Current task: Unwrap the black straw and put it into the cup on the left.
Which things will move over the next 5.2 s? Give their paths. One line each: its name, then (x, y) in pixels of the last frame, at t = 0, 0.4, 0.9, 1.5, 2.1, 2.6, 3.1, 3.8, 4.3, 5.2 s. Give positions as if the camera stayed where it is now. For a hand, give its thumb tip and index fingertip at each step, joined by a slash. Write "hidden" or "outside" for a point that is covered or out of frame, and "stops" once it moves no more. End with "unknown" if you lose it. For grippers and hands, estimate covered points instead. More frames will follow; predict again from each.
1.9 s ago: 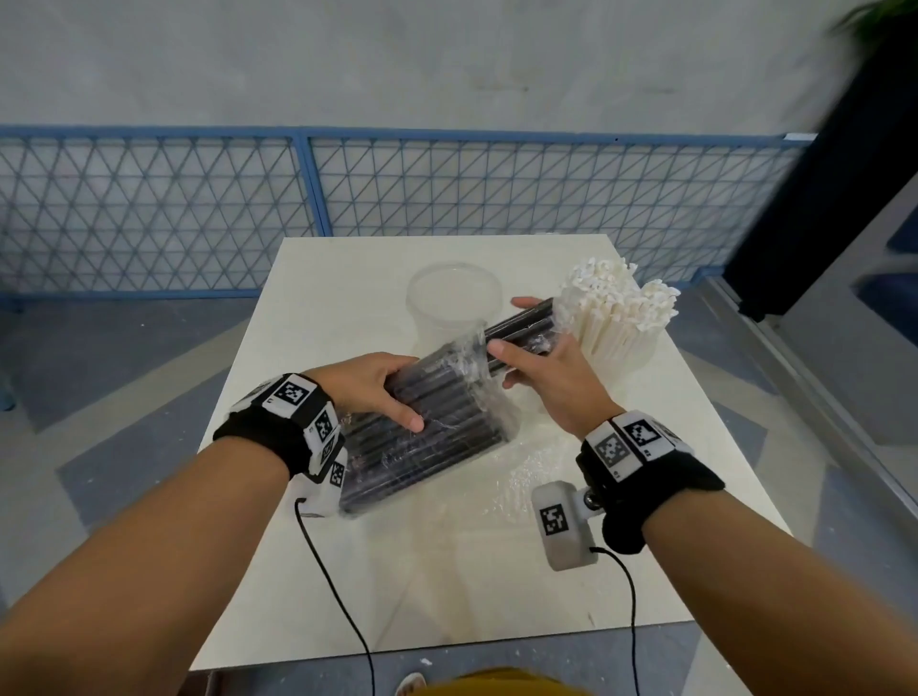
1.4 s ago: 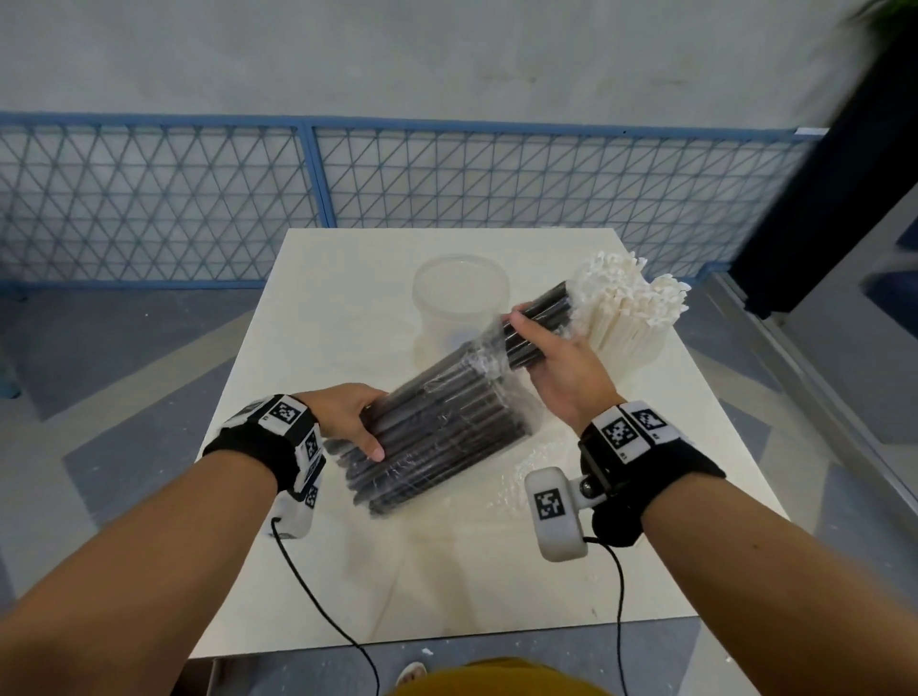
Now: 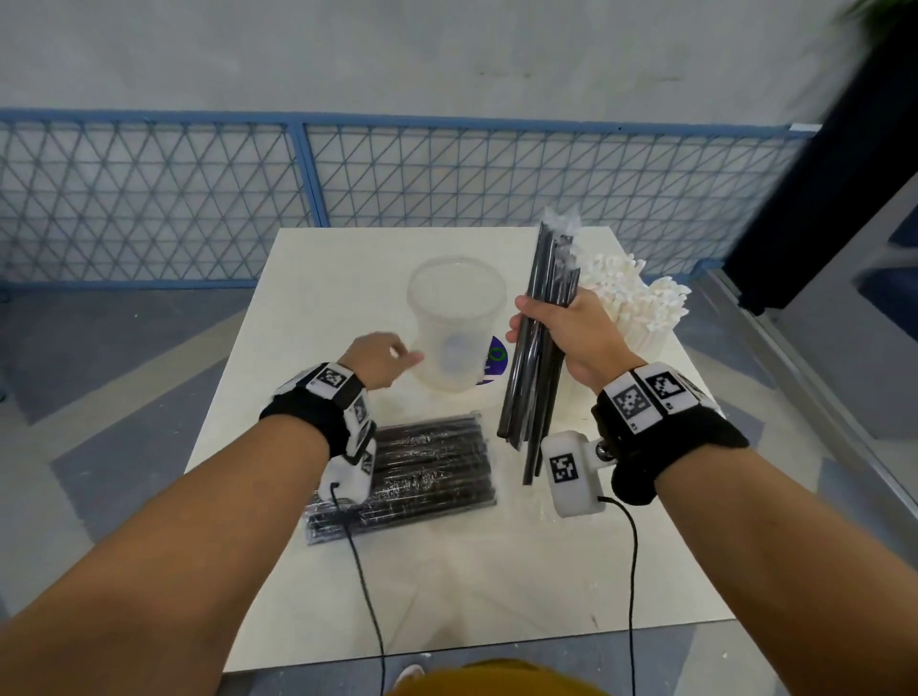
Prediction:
clear plastic bag of black straws: (407, 476) (407, 476) (407, 476) (407, 476) (421, 474) (429, 456) (432, 450) (440, 429) (426, 438) (415, 460)
clear plastic cup: (456, 323) (455, 313) (400, 336) (395, 334) (409, 336) stops
bunch of wrapped black straws: (539, 349) (526, 338) (501, 207) (422, 306) (425, 314) stops
bunch of wrapped black straws: hidden hidden hidden hidden hidden hidden hidden (506, 362) (486, 344) (536, 292)
left hand: (423, 350)/(403, 353) (439, 305)/(433, 315) (385, 329)/(369, 337) (386, 328)/(370, 337) (438, 422)/(426, 421) (441, 394)/(437, 400) (438, 379)/(434, 389) (424, 368)/(419, 380) (405, 369)/(401, 385) (413, 390)/(408, 402)
right hand: (517, 301)/(520, 302) (512, 284)/(513, 288) (499, 174)/(502, 178) (415, 294)/(450, 268) (516, 435)/(505, 437) (485, 418)/(472, 416) (463, 395)/(455, 383) (504, 313)/(511, 330) (505, 291)/(531, 289) (533, 253)/(524, 266)

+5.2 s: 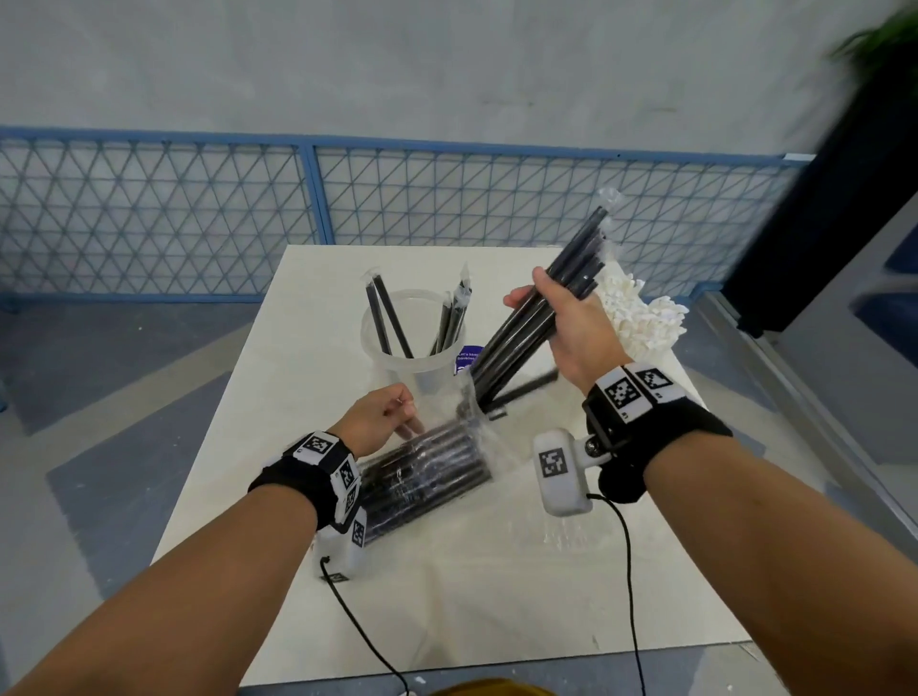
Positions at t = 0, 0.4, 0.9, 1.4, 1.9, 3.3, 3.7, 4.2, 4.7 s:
clear plastic bag of black straws: (416, 474) (413, 493) (389, 504) (389, 504) (389, 504) (417, 477) (424, 455) (424, 443) (437, 449)
clear plastic cup: (413, 352) (413, 352) (413, 352) (402, 359) (390, 365) (415, 359) stops
bunch of wrapped black straws: (538, 309) (537, 323) (507, 281) (439, 316) (407, 329) hidden hidden hidden hidden
left hand: (415, 403)/(410, 415) (410, 435)/(416, 438) (359, 320)/(353, 327) (378, 342)/(378, 334) (379, 341)/(379, 330) (413, 418)/(413, 430) (416, 395)/(418, 409) (406, 386)/(412, 402) (427, 380)/(432, 394)
right hand: (535, 271)/(526, 284) (521, 285)/(524, 290) (525, 231)/(516, 241) (411, 305)/(444, 284) (388, 314)/(416, 259) (479, 419)/(463, 409) (486, 402)/(476, 353) (573, 327)/(560, 300) (470, 405)/(459, 379)

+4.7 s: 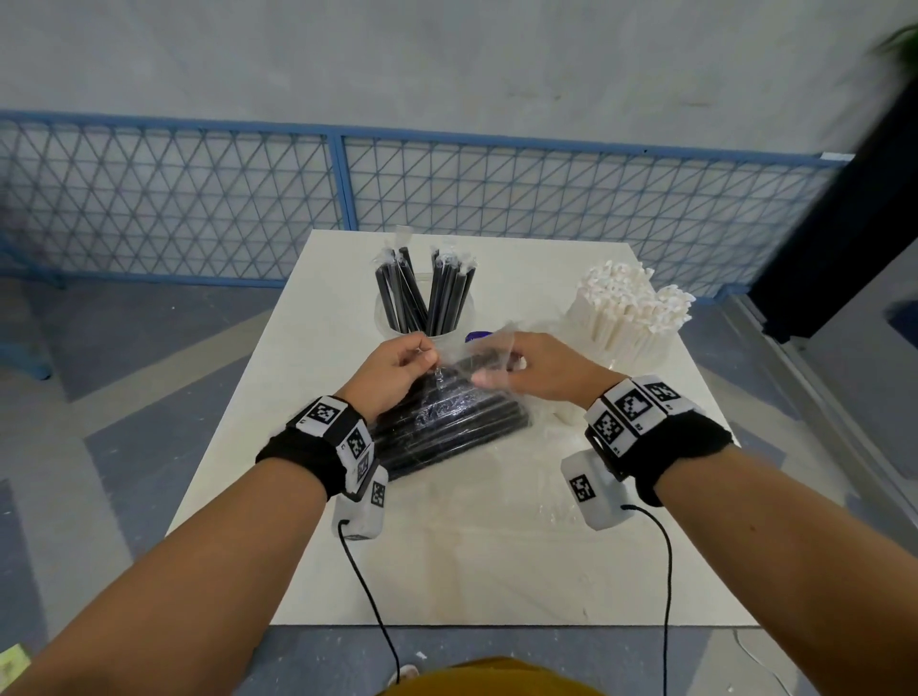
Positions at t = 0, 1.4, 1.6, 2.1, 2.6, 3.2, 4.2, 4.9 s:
clear plastic bag of black straws: (442, 420) (438, 433) (420, 436) (431, 459) (406, 488) stops
clear plastic cup: (425, 327) (425, 327) (425, 327) (425, 327) (425, 327) (412, 330) (406, 334) (423, 337)
bunch of wrapped black straws: hidden (473, 344) (480, 330) (508, 316) (546, 270) (463, 281) hidden hidden
left hand: (435, 353)/(439, 366) (470, 405)/(466, 356) (451, 403)/(459, 370) (465, 415)/(472, 392) (411, 397)/(418, 406) (391, 322)/(382, 307) (390, 320)/(384, 307) (405, 396)/(385, 418)
right hand: (473, 377)/(466, 354) (482, 304)/(491, 309) (510, 269)/(527, 273) (509, 280)/(499, 288) (532, 225)/(534, 226) (448, 267)/(455, 256) (415, 244)/(426, 228) (493, 348)/(481, 356)

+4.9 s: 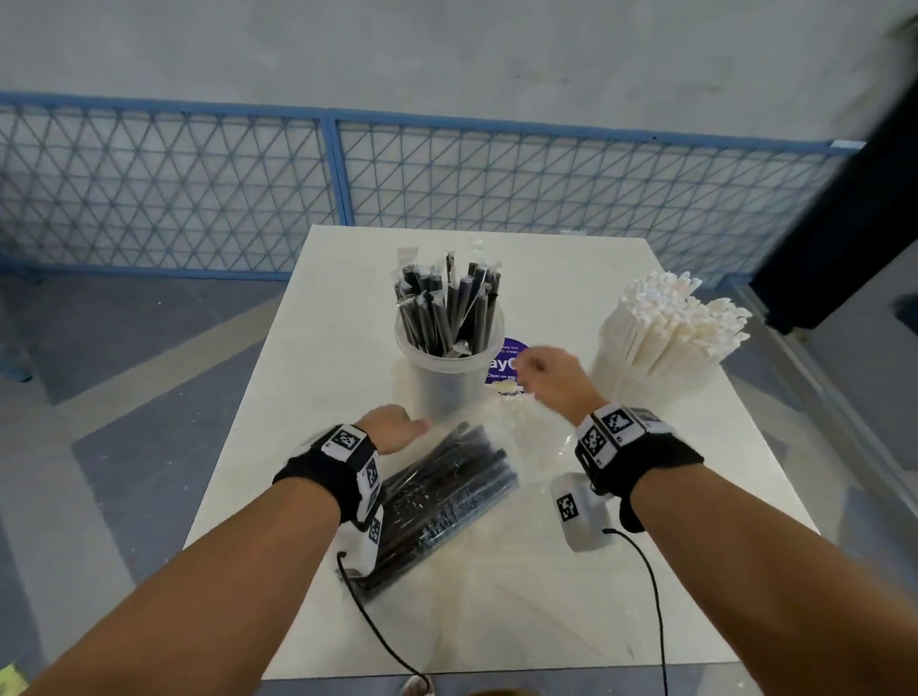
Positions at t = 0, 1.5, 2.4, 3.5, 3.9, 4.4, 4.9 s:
clear plastic bag of black straws: (430, 507) (490, 442) (486, 474) (455, 506) (427, 512) stops
bunch of wrapped black straws: hidden hidden (535, 379) (595, 307) (574, 249) (483, 305) hidden
left hand: (429, 418)/(405, 439) (480, 376)/(480, 392) (512, 456)/(509, 421) (443, 461)/(456, 465) (389, 359)/(383, 345) (418, 341)/(412, 335) (415, 338)/(409, 329)
right hand: (525, 365)/(511, 373) (539, 376)/(529, 374) (560, 310)/(572, 331) (598, 243)/(597, 250) (596, 181)/(602, 185) (458, 298)/(479, 277) (429, 359)/(482, 260)

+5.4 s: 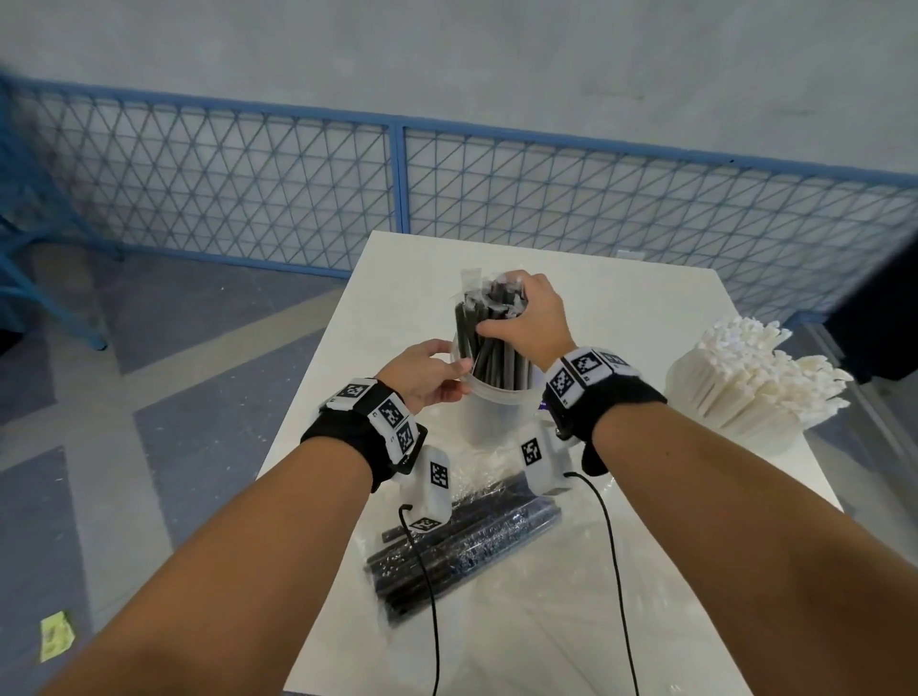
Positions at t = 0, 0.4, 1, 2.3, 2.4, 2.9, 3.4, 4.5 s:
clear plastic bag of black straws: (462, 545) (462, 545) (481, 531) (544, 487) (545, 491) (546, 510) (517, 541) (448, 558)
clear plastic cup: (496, 397) (506, 401) (546, 408) (546, 408) (546, 408) (546, 408) (546, 408) (513, 398)
bunch of wrapped black straws: hidden hidden hidden (573, 437) (583, 435) (596, 426) (613, 404) (535, 342)
left hand: (470, 361)/(464, 351) (473, 361)/(470, 350) (504, 468)/(477, 458) (544, 411)/(539, 426) (554, 427)/(539, 426) (588, 491)/(587, 445) (553, 503)/(544, 480) (476, 371)/(456, 347)
right hand: (478, 325)/(499, 280) (489, 324)/(518, 263) (578, 437)/(560, 437) (581, 429)/(569, 414) (595, 419)/(589, 406) (622, 368)/(631, 366) (618, 348)/(614, 358) (509, 336)/(549, 304)

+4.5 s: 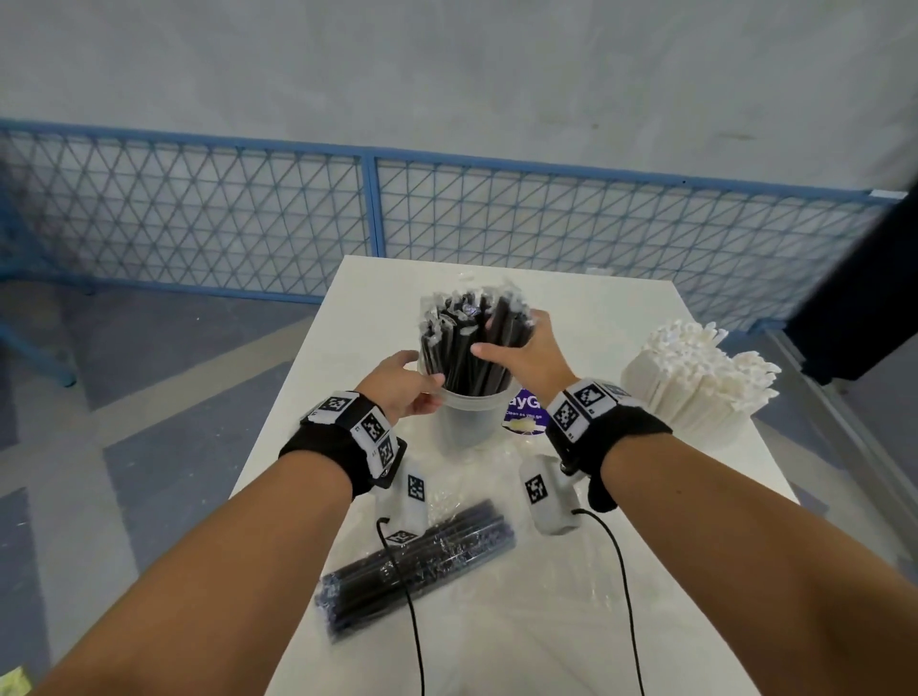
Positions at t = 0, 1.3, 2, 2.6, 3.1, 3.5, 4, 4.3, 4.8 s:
clear plastic bag of black straws: (419, 568) (419, 568) (470, 504) (484, 478) (499, 497) (495, 501) (490, 513) (465, 540) (430, 556)
bunch of wrapped black straws: hidden hidden hidden hidden (524, 451) (537, 445) (555, 417) (617, 367) (565, 309)
left hand: (441, 382)/(423, 360) (448, 436)/(423, 428) (497, 452)/(496, 452) (506, 415)/(502, 428) (539, 500)/(525, 412) (522, 496)/(534, 449) (516, 509)/(523, 481) (485, 546)/(479, 506) (437, 371)/(396, 346)
right hand: (469, 346)/(507, 316) (546, 342)/(548, 344) (541, 484)/(520, 460) (516, 503)/(511, 461) (539, 418)/(531, 414) (544, 431)/(538, 411) (577, 360)/(572, 362) (624, 299)/(636, 295) (610, 240)/(625, 235)

